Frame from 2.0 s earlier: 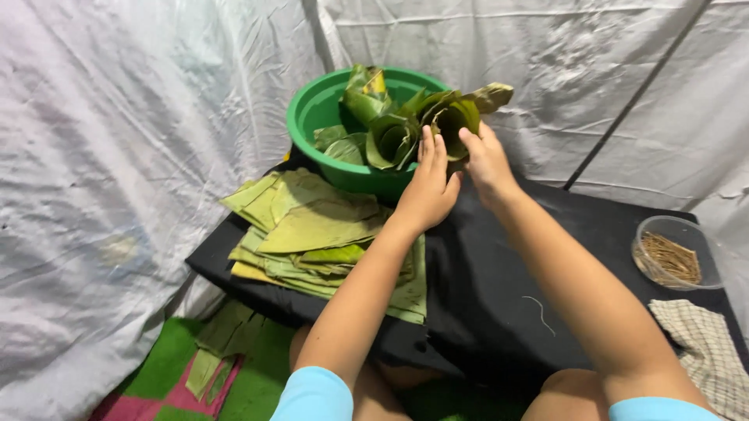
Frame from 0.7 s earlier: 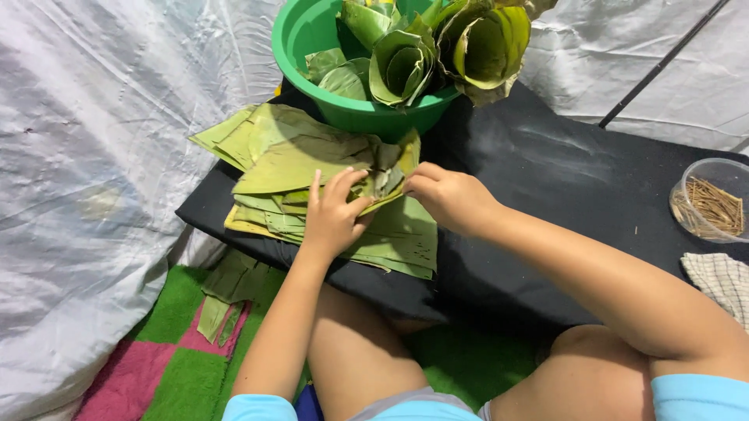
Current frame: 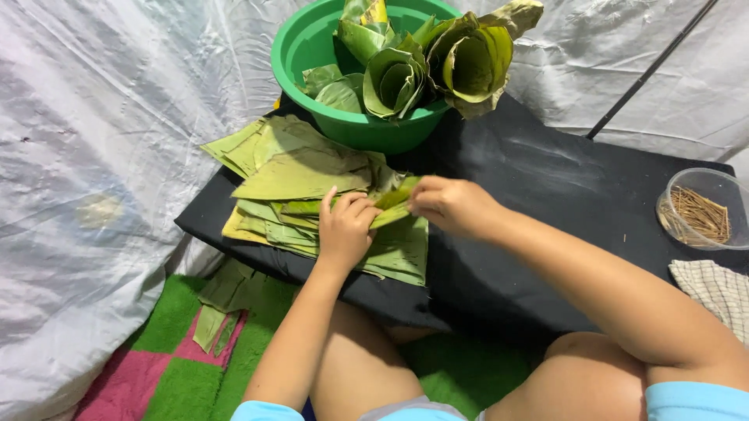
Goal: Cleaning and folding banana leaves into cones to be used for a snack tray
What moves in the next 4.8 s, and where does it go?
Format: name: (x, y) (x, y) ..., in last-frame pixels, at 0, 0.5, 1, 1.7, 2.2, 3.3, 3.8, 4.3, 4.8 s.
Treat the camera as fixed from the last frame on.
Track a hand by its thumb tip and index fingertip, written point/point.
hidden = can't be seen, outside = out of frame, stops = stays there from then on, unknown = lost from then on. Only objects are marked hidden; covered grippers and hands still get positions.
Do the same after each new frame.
yellow-green banana leaf sheet: hidden (421, 203) (421, 203) (423, 202) (424, 197) (541, 200) (622, 278) (617, 260) (617, 260)
white checked cloth: (716, 295) (716, 295) (716, 295) (716, 295) (716, 295) (716, 295) (716, 295) outside (565, 228)
left hand: (375, 216)/(378, 213) (418, 228)/(416, 230) (412, 236)/(404, 234) (392, 229)/(389, 230) (357, 223)/(364, 224) (420, 228)/(426, 227) (505, 311)/(502, 281) (492, 281)/(498, 240) (491, 282)/(490, 242)
right hand: (418, 211)/(423, 213) (433, 231)/(433, 230) (436, 234)/(445, 235) (439, 230)/(449, 232) (474, 229)/(482, 232) (648, 220)/(628, 158) (705, 316)/(718, 273) outside (537, 233)/(530, 206)

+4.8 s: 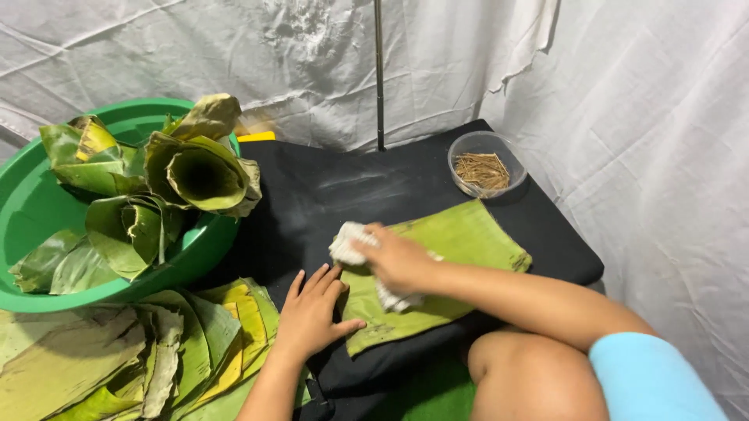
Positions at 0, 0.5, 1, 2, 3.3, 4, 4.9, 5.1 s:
white checked cloth: (372, 263) (414, 248) (449, 242) (481, 238) (504, 257) (472, 289) (596, 252) (596, 252)
left hand: (363, 326)/(343, 289) (361, 328)/(342, 290) (361, 334)/(341, 291) (361, 331)/(341, 287) (356, 336)/(343, 291) (354, 337)/(341, 289) (365, 357)/(367, 321) (349, 315)/(356, 298)
right hand: (370, 261)/(352, 240) (414, 253)/(397, 235) (448, 237)/(437, 219) (490, 240)/(479, 241) (505, 255)/(493, 257) (477, 298)/(470, 302) (517, 255)/(510, 252) (524, 221)/(515, 213)

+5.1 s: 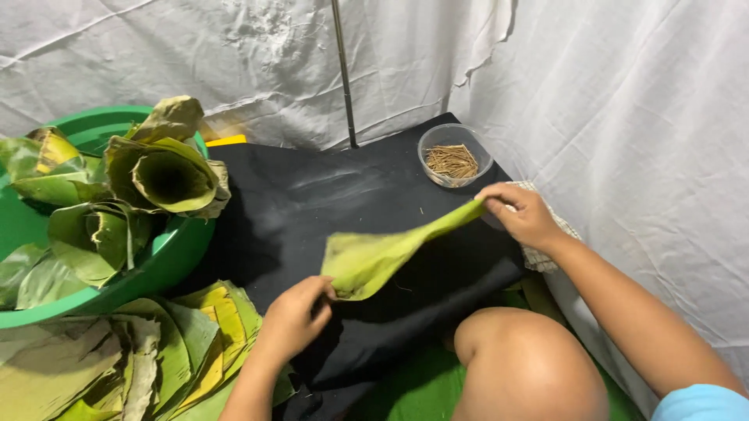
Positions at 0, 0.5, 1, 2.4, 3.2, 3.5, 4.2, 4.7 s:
yellow-green banana leaf sheet: (392, 251) (395, 271) (391, 265) stops
white checked cloth: (541, 240) (541, 240) (515, 217) (452, 218) (430, 237) (469, 231) (398, 283) (522, 222)
left hand: (325, 308)/(331, 291) (313, 279)/(289, 256) (338, 308)/(313, 269) (353, 335)/(313, 294) (353, 335)/(313, 284) (353, 334)/(313, 287) (353, 334)/(314, 282) (350, 336)/(316, 290)
right hand: (489, 206)/(480, 199) (471, 192)/(473, 181) (532, 213)/(518, 197) (450, 218)/(433, 203) (427, 256)/(402, 234) (472, 232)/(448, 211) (392, 290)/(363, 262) (525, 221)/(505, 203)

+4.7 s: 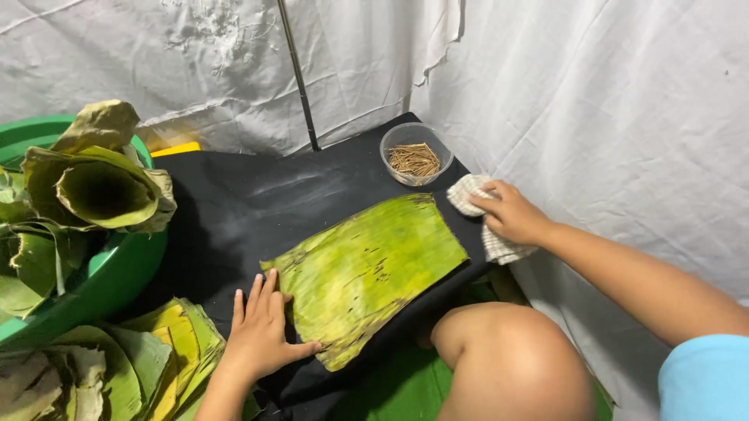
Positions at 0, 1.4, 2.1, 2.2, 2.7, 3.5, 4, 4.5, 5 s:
yellow-green banana leaf sheet: (365, 274) (314, 323) (305, 320) (307, 306) (325, 308) (319, 298) (295, 297) (283, 300) (299, 320)
left hand: (321, 348)/(283, 303) (292, 294)/(287, 269) (276, 308)/(292, 254) (279, 305)/(281, 249) (300, 291)/(296, 262) (303, 301)/(307, 271) (296, 295)/(289, 262) (288, 310)/(273, 248) (295, 338)/(289, 257)
right hand: (491, 216)/(470, 200) (307, 210)/(314, 204) (319, 249)/(328, 244) (326, 246)/(317, 236) (338, 268)/(329, 261) (324, 254)/(312, 244) (332, 245)/(310, 224) (336, 228)/(302, 215) (328, 236)/(309, 235)

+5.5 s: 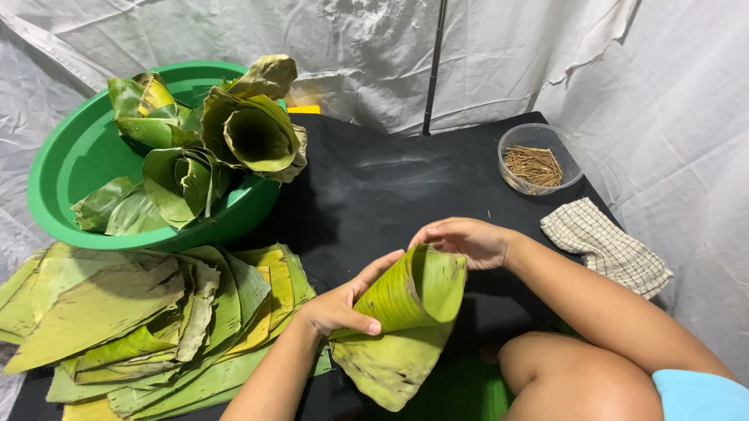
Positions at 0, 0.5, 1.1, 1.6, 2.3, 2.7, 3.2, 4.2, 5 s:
yellow-green banana leaf sheet: (400, 313) (398, 317) (402, 306) (403, 307) (386, 267) (383, 263) (397, 305) (378, 265) (411, 237)
left hand: (379, 334)/(398, 252) (372, 336)/(396, 254) (379, 327)/(393, 248) (382, 330)/(395, 247) (382, 283)/(363, 218) (381, 271)/(357, 218) (403, 319)/(390, 239) (377, 276)/(372, 262) (426, 256)/(416, 236)
right hand: (429, 232)/(415, 249) (437, 249)/(419, 260) (446, 235)/(438, 225) (437, 234)/(426, 227) (428, 307)/(400, 257) (412, 284)/(396, 267) (397, 286)/(412, 281) (391, 269)/(368, 234) (470, 259)/(461, 242)

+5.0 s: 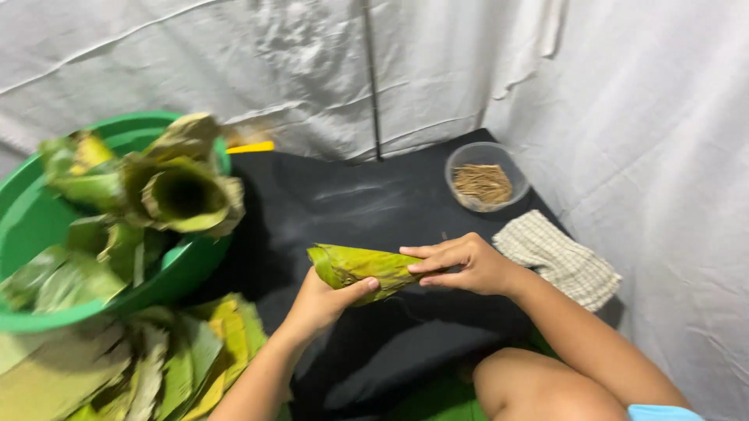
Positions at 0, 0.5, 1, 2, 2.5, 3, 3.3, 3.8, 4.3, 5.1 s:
yellow-green banana leaf sheet: (365, 269) (413, 202) (418, 202) (421, 201) (418, 209) (424, 208) (421, 212) (420, 216) (429, 206) (400, 195)
thin wooden toothpick: hidden hidden hidden (474, 162) (438, 198) (450, 193) (449, 198) (445, 203) hidden hidden
left hand: (381, 287)/(372, 265) (432, 209)/(412, 203) (436, 206)/(412, 200) (435, 205)/(415, 197) (442, 211)/(431, 201) (447, 219)/(436, 205) (442, 220)/(438, 210) (435, 223)/(434, 210) (434, 207)/(417, 203) (396, 191)/(400, 198)
right hand: (425, 285)/(413, 270) (483, 186)/(479, 181) (472, 188)/(468, 188) (480, 159)/(482, 148) (442, 195)/(445, 198) (453, 188)/(455, 190) (453, 193)/(452, 195) (451, 202)/(450, 199) (465, 204)/(456, 188) (444, 224)/(449, 192)

